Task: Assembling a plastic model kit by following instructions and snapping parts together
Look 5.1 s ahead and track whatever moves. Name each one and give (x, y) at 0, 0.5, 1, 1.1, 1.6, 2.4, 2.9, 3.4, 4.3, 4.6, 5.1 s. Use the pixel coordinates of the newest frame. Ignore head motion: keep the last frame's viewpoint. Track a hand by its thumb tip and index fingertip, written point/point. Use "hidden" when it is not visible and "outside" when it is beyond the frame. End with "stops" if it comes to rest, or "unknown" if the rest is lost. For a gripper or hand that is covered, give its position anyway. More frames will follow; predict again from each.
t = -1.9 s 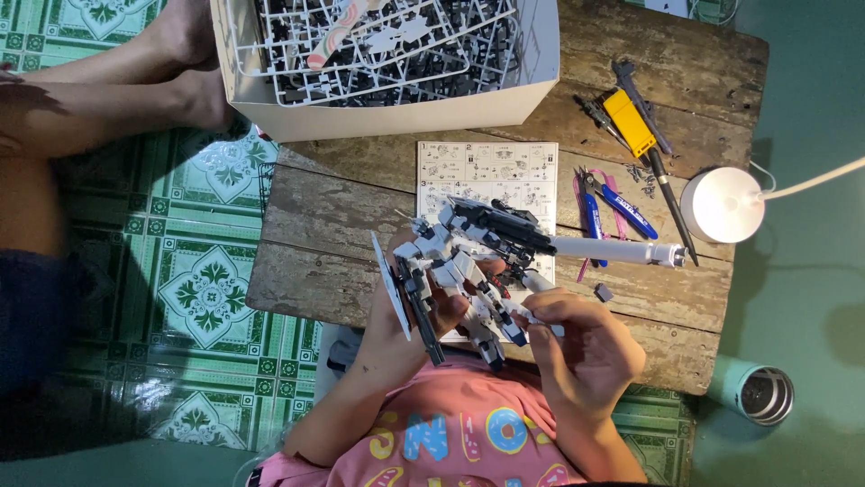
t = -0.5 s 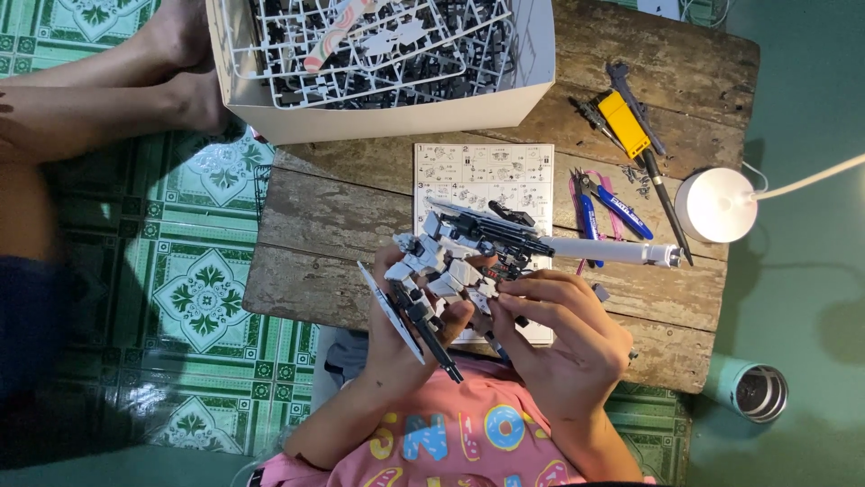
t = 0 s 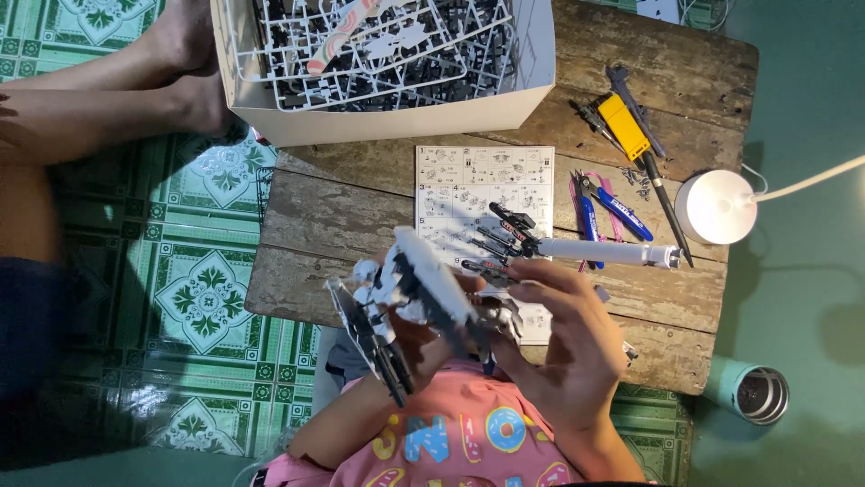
white robot model figure: (416, 304) (407, 331) (405, 306) (402, 301) (379, 275) (405, 294) (414, 298) (410, 301) (407, 283) (373, 296) (407, 311)
black model backpack with two white tanks: (532, 254) (532, 254) (532, 254) (532, 254) (532, 254) (516, 263) (530, 263) (561, 278) (505, 237) (470, 225) (482, 225)
left hand: (463, 324)/(468, 281) (479, 334)/(473, 308) (443, 322)/(448, 286) (446, 337)/(420, 279) (396, 281)/(370, 239) (368, 268)/(418, 244) (389, 295)/(429, 271) (378, 337)/(435, 275) (391, 297)/(442, 261) (362, 296)/(407, 232) (363, 308)/(436, 247)
right hand: (489, 327)/(509, 295) (489, 334)/(491, 309) (487, 333)/(491, 308) (473, 341)/(488, 299) (494, 452)/(476, 411) (526, 294)/(530, 256) (521, 290)/(522, 247) (533, 310)/(551, 262) (487, 263)/(487, 220) (469, 235)/(455, 216) (570, 294)/(570, 270)

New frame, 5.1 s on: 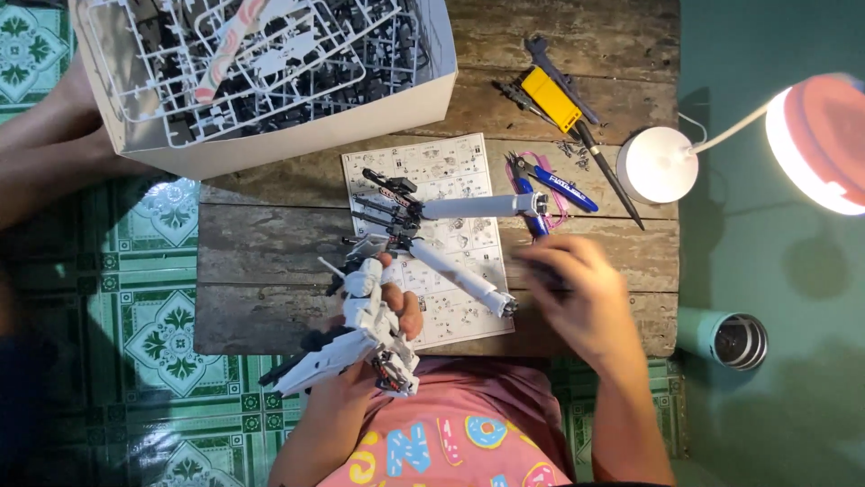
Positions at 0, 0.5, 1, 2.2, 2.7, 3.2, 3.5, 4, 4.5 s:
white robot model figure: (362, 325) (414, 344) (425, 355) (418, 354) (416, 366) (423, 376) (425, 379) (424, 376) (369, 339)
small dark gray plastic part: (550, 278) (548, 283) (537, 339) (454, 350) (449, 359) (452, 370) (453, 375) (451, 373) hidden
left hand: (315, 331)/(382, 254) (398, 302)/(445, 279) (432, 319)/(453, 292) (411, 341)/(442, 295) (411, 333)/(426, 323) (425, 373)/(431, 328) (402, 394)/(435, 330) (418, 381)/(436, 329) (343, 304)/(390, 289)
right hand: (524, 279)/(518, 255) (555, 286)/(558, 283) (538, 345)/(546, 341) (449, 364)/(465, 356) (452, 372)/(461, 366) (466, 387)/(465, 383) (462, 391)/(465, 386) (462, 390)/(461, 388) (529, 312)/(528, 323)

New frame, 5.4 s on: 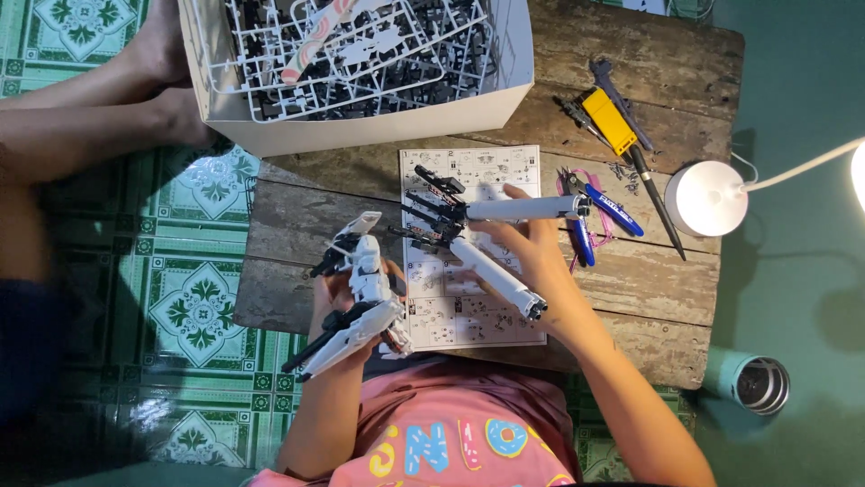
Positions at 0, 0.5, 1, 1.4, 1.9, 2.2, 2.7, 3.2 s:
white robot model figure: (365, 295) (372, 297) (422, 308) (443, 322) (455, 331) (463, 337) (460, 332) (463, 320)
black model backpack with two white tanks: (464, 230) (464, 226) (541, 280) (542, 309) (540, 326) (539, 330) (542, 320) (542, 306)
left hand: (355, 309)/(395, 265) (350, 273)/(382, 249) (416, 307)/(439, 248) (434, 317)/(464, 254) (456, 335)/(467, 270) (468, 343)/(472, 277) (447, 330)/(477, 273) (453, 301)/(477, 257)
right hand: (468, 277)/(474, 225) (446, 251)/(439, 207) (501, 320)/(526, 271) (524, 357)/(533, 299) (530, 382)/(534, 318) (528, 394)/(529, 326) (531, 375)/(536, 313) (526, 350)/(533, 294)

